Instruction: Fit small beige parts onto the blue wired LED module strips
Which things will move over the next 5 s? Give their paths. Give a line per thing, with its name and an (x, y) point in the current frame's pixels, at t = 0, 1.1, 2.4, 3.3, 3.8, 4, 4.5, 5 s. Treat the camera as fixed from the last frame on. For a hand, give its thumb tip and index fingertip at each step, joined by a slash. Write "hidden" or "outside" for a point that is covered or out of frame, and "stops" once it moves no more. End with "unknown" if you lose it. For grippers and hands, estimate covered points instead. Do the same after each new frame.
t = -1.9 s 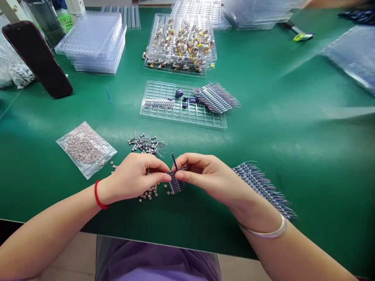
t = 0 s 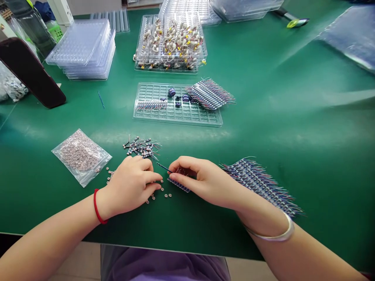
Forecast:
small wired LED module strip: (181, 181) (181, 183) (179, 184) (179, 187) (179, 186) (179, 189) (179, 192) (179, 195)
thin blue pick tool: (164, 167) (165, 166) (163, 173) (163, 175) (163, 179) (162, 181) (161, 187) (164, 172)
left hand: (159, 185)/(160, 184) (166, 204)/(161, 183) (163, 200)/(154, 185) (143, 157)/(143, 152) (145, 158)/(143, 154) (146, 158)/(143, 155) (148, 159)/(142, 156) (167, 202)/(166, 190)
right hand: (171, 174)/(171, 178) (171, 175)/(174, 180) (167, 180)/(173, 187) (169, 182)/(173, 189) (171, 183)/(172, 191) (171, 185)/(172, 193) (169, 187)/(170, 200) (164, 183)/(170, 188)

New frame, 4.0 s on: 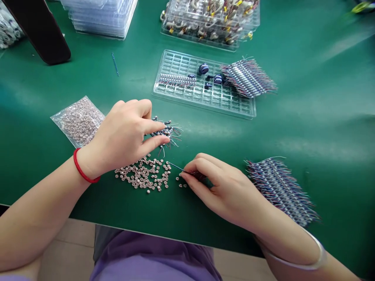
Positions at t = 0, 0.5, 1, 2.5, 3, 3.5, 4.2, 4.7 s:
small wired LED module strip: (198, 178) (201, 181) (206, 185) (211, 169) (201, 179) (195, 183) (201, 170) (201, 172)
thin blue pick tool: (177, 167) (174, 174) (188, 157) (199, 139) (189, 162) (189, 167) (190, 153) (183, 160)
left hand: (166, 138)/(159, 135) (168, 139)/(159, 136) (183, 191)/(182, 177) (175, 178)/(170, 177) (176, 180)/(173, 176) (184, 161)/(175, 163) (174, 176)/(176, 180) (176, 180)/(176, 177)
right hand: (188, 173)/(188, 181) (185, 174)/(184, 188) (190, 169)/(192, 176) (204, 149)/(195, 147) (196, 169)/(188, 169) (190, 174)/(185, 168) (196, 165)/(196, 167) (193, 169)/(194, 174)

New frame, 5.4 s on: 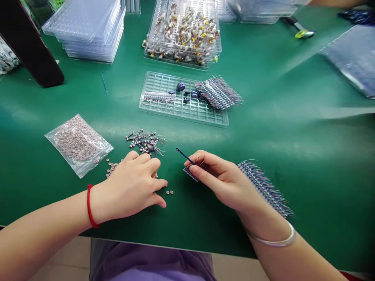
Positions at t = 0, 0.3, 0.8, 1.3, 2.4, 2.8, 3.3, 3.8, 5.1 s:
small wired LED module strip: (192, 172) (189, 175) (188, 185) (184, 186) hidden hidden (182, 185) (183, 189) (193, 183)
thin blue pick tool: (185, 156) (178, 162) (166, 176) (165, 179) (164, 185) (163, 187) (173, 175) (178, 186) (184, 162)
left hand: (166, 203)/(163, 186) (166, 203)/(164, 184) (140, 166)/(148, 158) (136, 146)/(141, 141) (141, 149)/(144, 144) (143, 151)/(145, 148) (178, 200)/(174, 188) (173, 190)/(173, 192) (167, 195)/(169, 191)
right hand: (189, 167)/(187, 167) (183, 170)/(184, 175) (175, 181)/(175, 189) (174, 183)/(173, 190) (175, 187)/(171, 193) (174, 187)/(167, 194) (179, 185)/(181, 185) (185, 187)/(187, 193) (189, 173)/(191, 180)

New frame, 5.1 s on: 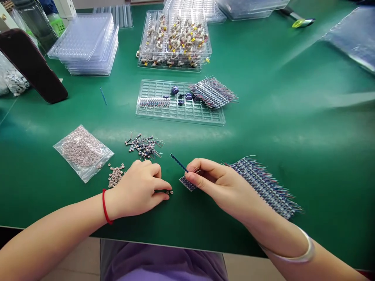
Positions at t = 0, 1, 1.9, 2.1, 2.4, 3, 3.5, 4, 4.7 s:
small wired LED module strip: (188, 183) (191, 185) (187, 189) (187, 190) (188, 190) (195, 193) stops
thin blue pick tool: (179, 163) (185, 169) (177, 171) (177, 171) (178, 173) (172, 185) stops
left hand: (167, 196)/(170, 192) (176, 199)/(164, 193) (173, 207)/(174, 191) (173, 207)/(174, 192) (175, 209)/(174, 193) (149, 165)/(148, 158) (147, 150)/(145, 147) stops
right hand: (183, 174)/(188, 180) (186, 178)/(193, 186) (183, 182)/(188, 189) (183, 181)/(189, 189) (183, 182)/(191, 189) (184, 191)/(189, 200) stops

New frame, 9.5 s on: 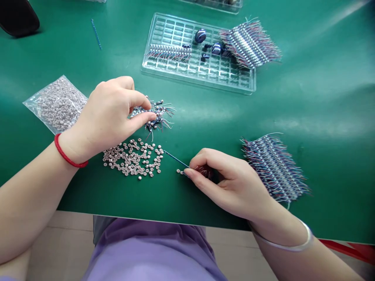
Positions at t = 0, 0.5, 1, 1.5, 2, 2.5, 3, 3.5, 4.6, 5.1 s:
small wired LED module strip: (203, 172) (203, 172) (203, 172) (203, 174) (197, 180) (198, 173) (219, 200) (233, 238) (201, 170) (190, 170)
thin blue pick tool: (177, 159) (177, 160) (177, 160) (176, 162) (170, 171) (172, 167) (194, 163) (207, 197) (190, 147) (174, 152)
left hand: (153, 117)/(150, 113) (153, 116)/(150, 113) (154, 117)/(151, 115) (154, 117)/(150, 115) (157, 120)/(150, 119) (157, 118)/(153, 117) (199, 212)/(193, 191) (219, 224)/(204, 222) (175, 167)/(171, 171) (170, 173)/(171, 171)
right hand: (188, 168)/(195, 178) (188, 170)/(195, 180) (188, 170)/(195, 180) (190, 170)/(194, 181) (188, 176)/(183, 184) (186, 171)/(189, 181) (207, 181)/(209, 192) (242, 229)/(215, 215) (201, 168)/(195, 169) (189, 164)/(188, 172)

